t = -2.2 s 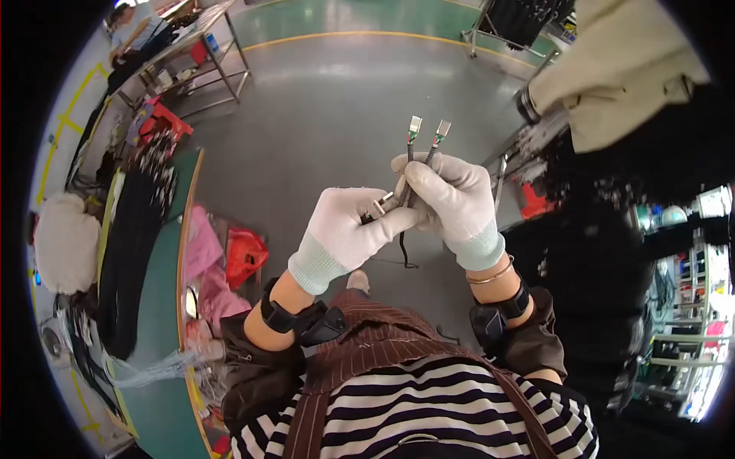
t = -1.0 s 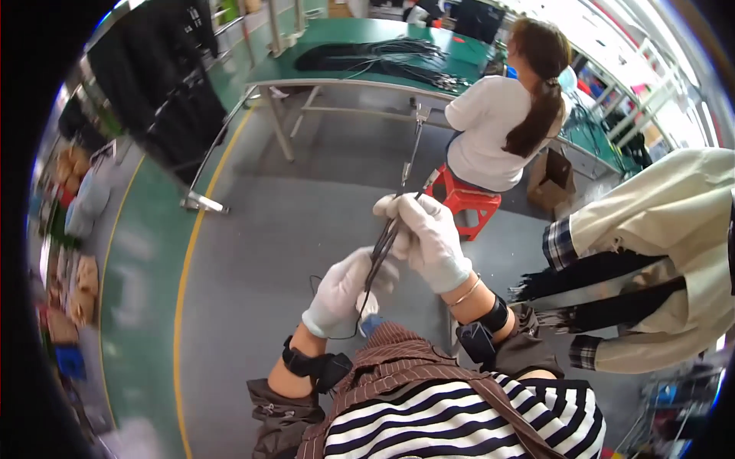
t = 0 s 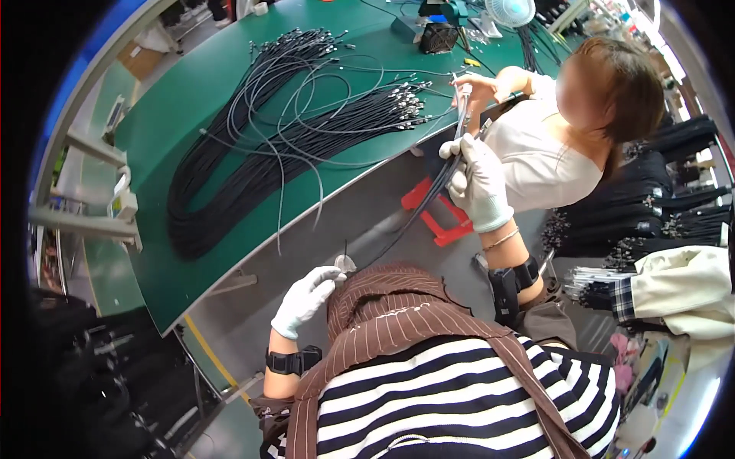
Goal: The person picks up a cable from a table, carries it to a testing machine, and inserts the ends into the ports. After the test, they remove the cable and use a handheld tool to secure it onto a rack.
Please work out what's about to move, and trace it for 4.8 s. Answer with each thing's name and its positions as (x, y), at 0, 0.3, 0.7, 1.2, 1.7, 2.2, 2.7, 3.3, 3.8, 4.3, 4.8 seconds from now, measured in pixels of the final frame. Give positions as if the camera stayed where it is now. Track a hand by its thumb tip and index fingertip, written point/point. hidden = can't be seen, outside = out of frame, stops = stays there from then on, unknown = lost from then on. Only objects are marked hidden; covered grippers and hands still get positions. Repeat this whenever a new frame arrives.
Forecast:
black cable with metal connectors: (450, 164) (437, 127) (443, 114) (441, 107) (449, 101) (382, 110) (393, 116) (448, 94) stops
black cable with metal connectors: hidden hidden hidden hidden hidden (368, 110) (377, 124) (420, 96) (428, 86) (430, 88) (419, 89)
gray cable with metal connectors: (459, 132) (441, 97) (457, 83) (454, 81) (462, 71) (460, 71) (460, 71) hidden hidden hidden hidden
left hand: (331, 283)/(337, 273) (310, 258)/(319, 251) (295, 227)/(304, 222) (291, 208)/(299, 210) (294, 195)/(303, 196) (357, 147)/(364, 146) (373, 133)/(380, 146) (424, 99)/(427, 109) (429, 90)/(428, 99) (429, 92)/(427, 102) (421, 92)/(418, 99)
right hand: (467, 139)/(454, 148) (451, 108)/(441, 115) (461, 96)/(450, 102) (457, 94)/(446, 100) (449, 103)/(444, 111) (372, 106)/(362, 121) (396, 104)/(387, 115) (443, 85)/(451, 100) (444, 87)/(445, 98) (449, 87)/(440, 92) (443, 89)/(438, 97)

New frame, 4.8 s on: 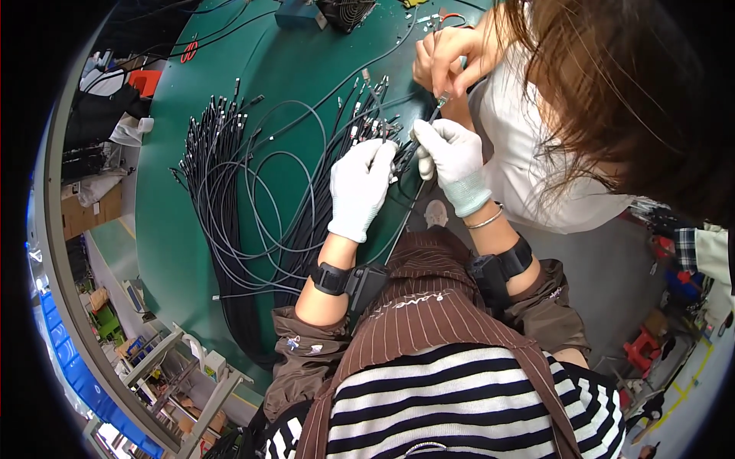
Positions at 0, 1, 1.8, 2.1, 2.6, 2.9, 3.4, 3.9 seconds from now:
black cable with metal connectors: (426, 127) (420, 131) (421, 131) (421, 131) (420, 131) (414, 133) (419, 131) (436, 144)
black cable with metal connectors: (384, 138) (373, 150) hidden hidden hidden (369, 155) (376, 160) (384, 165)
left hand: (390, 147)/(393, 150) (376, 159)/(392, 171) unknown

